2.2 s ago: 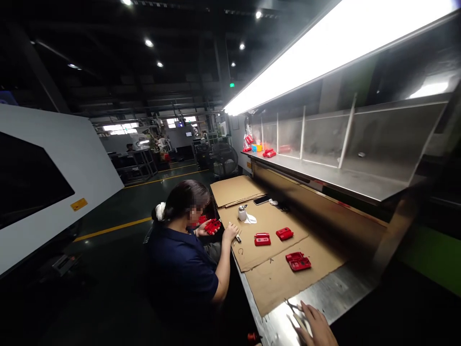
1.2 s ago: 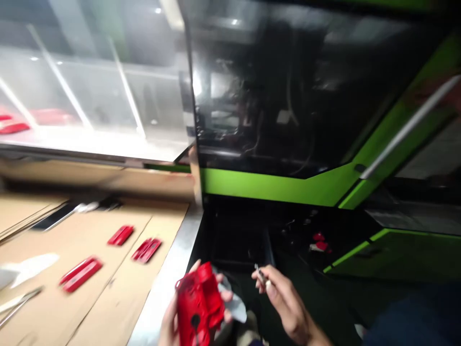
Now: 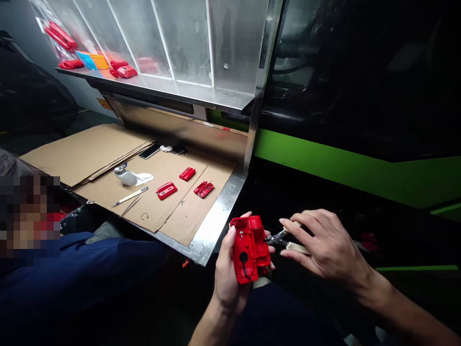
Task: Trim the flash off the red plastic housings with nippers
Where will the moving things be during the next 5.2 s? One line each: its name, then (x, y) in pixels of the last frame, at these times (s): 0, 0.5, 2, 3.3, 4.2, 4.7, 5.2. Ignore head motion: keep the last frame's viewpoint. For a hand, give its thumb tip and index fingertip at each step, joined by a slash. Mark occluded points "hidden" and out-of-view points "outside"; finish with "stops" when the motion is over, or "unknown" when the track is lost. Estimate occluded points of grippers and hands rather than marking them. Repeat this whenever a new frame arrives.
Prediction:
red plastic housing: (249, 249) (254, 248) (262, 246) (249, 241) (250, 240) (252, 241) (265, 268)
cream-handled nippers: (287, 239) (292, 244) (279, 241) (259, 233) (260, 237) (262, 241) (266, 243)
left hand: (234, 227)/(247, 215) (240, 226)/(254, 217) (264, 244)/(258, 222) (232, 230)/(245, 225) (237, 236)/(237, 220) (245, 238)/(241, 223) (252, 245)/(261, 235)
right hand: (284, 249)/(284, 222) (288, 249)/(290, 236) (272, 239)/(272, 236) (260, 234)/(255, 226) (260, 238)/(256, 231) (261, 243)/(262, 235) (260, 241)/(259, 239)

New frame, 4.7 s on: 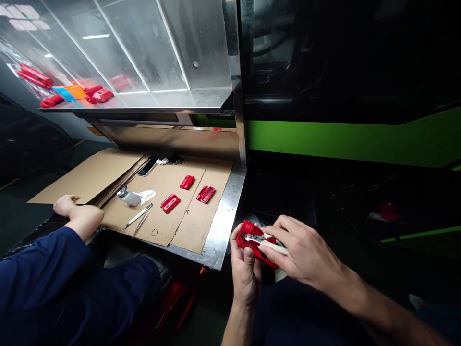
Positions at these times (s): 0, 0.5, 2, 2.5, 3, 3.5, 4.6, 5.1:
red plastic housing: (256, 244) (273, 271) (250, 263) (261, 286) (277, 309) outside (279, 344) (283, 345)
cream-handled nippers: (265, 242) (269, 245) (316, 196) (320, 199) (324, 243) outside outside outside
left hand: (246, 244)/(243, 226) (255, 250)/(265, 236) (226, 243)/(252, 227) (232, 254)/(262, 231) (246, 260)/(297, 260) (248, 291)/(278, 305) (261, 286)/(259, 318) unknown
right hand: (264, 246)/(265, 236) (263, 243)/(261, 242) (312, 197)/(316, 195) (321, 207)/(309, 196) (325, 252)/(307, 222) outside/(263, 329) outside/(270, 336) outside/(273, 333)

